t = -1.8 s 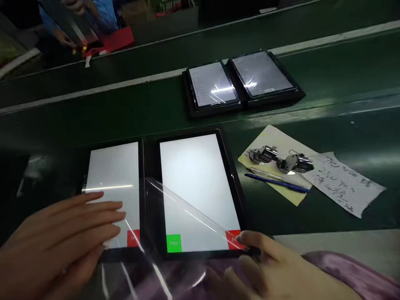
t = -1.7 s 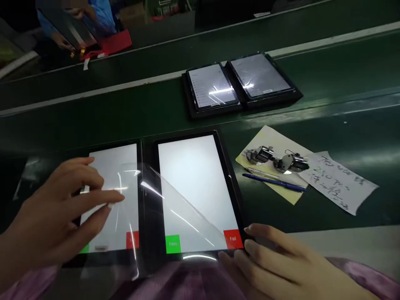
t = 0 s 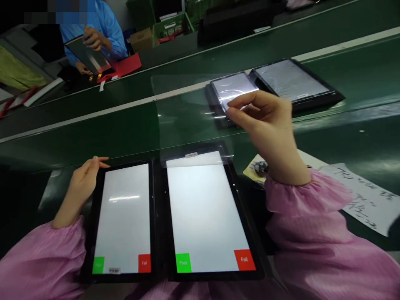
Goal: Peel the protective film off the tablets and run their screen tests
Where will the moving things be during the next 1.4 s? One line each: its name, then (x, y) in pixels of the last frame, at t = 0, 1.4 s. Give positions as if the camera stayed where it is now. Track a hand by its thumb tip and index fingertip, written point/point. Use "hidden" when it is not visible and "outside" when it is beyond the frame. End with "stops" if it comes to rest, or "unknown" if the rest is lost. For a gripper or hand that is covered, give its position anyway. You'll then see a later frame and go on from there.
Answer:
left hand: (98, 158)/(107, 169) (93, 275)/(95, 275)
right hand: (226, 111)/(228, 108) (226, 120)/(220, 116)

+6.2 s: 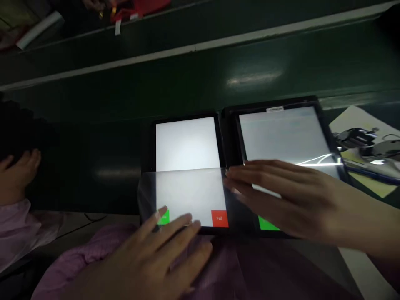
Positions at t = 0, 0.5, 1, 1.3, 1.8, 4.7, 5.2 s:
black tray with two tablets: (238, 171) (238, 171) (238, 171) (238, 171) (238, 171) (232, 179) (229, 181)
clear protective film: (184, 204) (195, 185) (195, 185) (195, 185) (195, 185) hidden hidden
left hand: (186, 268)/(211, 256) (154, 149)/(153, 137) (146, 221)/(151, 201) (150, 204)/(155, 188) (151, 209)/(156, 182) (141, 173)/(137, 153) (144, 203)/(136, 176)
right hand: (248, 199)/(224, 191) (250, 140)/(237, 128) unknown

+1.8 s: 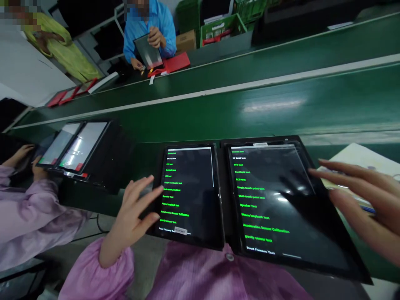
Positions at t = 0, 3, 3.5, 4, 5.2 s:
black tray with two tablets: (231, 200) (229, 200) (228, 202) (228, 205) (208, 175)
left hand: (157, 209)/(163, 189) (154, 182)/(154, 167) (153, 207)/(150, 186) (155, 208)/(142, 182) (176, 167)/(177, 158)

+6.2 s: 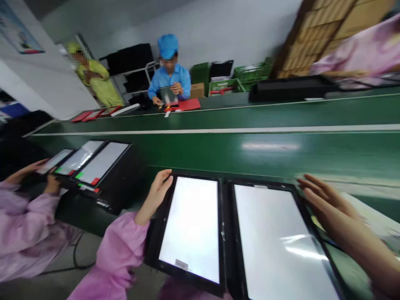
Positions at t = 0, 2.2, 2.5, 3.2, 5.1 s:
black tray with two tablets: (234, 238) (226, 150) (225, 150) (284, 152) (284, 152)
clear protective film: hidden (263, 209) (263, 209) (263, 209) (261, 260)
left hand: (172, 176)/(171, 171) (175, 139)/(187, 144) (188, 142)/(188, 143) (177, 171)/(183, 176) (207, 216)/(219, 220)
right hand: (303, 185)/(302, 177) (271, 142)/(262, 149) (263, 139)/(261, 142) (279, 189)/(276, 193) unknown

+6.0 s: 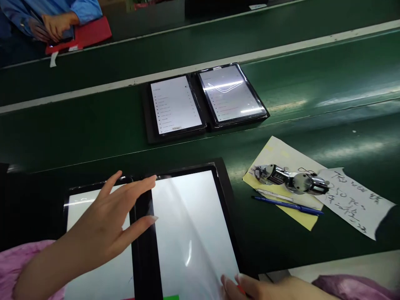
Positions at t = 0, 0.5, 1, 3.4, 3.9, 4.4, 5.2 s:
clear protective film: (191, 242) (177, 139) (179, 142) (207, 221) stops
clear protective film: (100, 246) (100, 246) (100, 246) hidden hidden (89, 259) (100, 152)
left hand: (148, 214)/(157, 189) (64, 218)/(66, 195) (55, 258)/(55, 230) unknown
right hand: outside/(219, 276) (213, 137)/(216, 140) (209, 142)/(212, 142) unknown

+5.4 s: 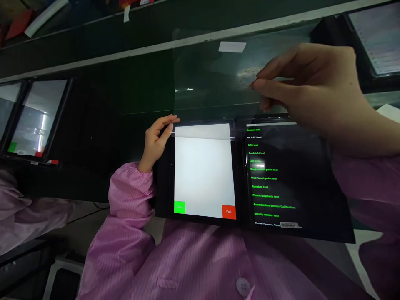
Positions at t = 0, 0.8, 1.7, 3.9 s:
clear protective film: (216, 83) (210, 115) (218, 81) (215, 65)
right hand: (249, 88)/(263, 83) (236, 116)/(239, 114) (251, 89)/(261, 83) (246, 65)/(254, 81)

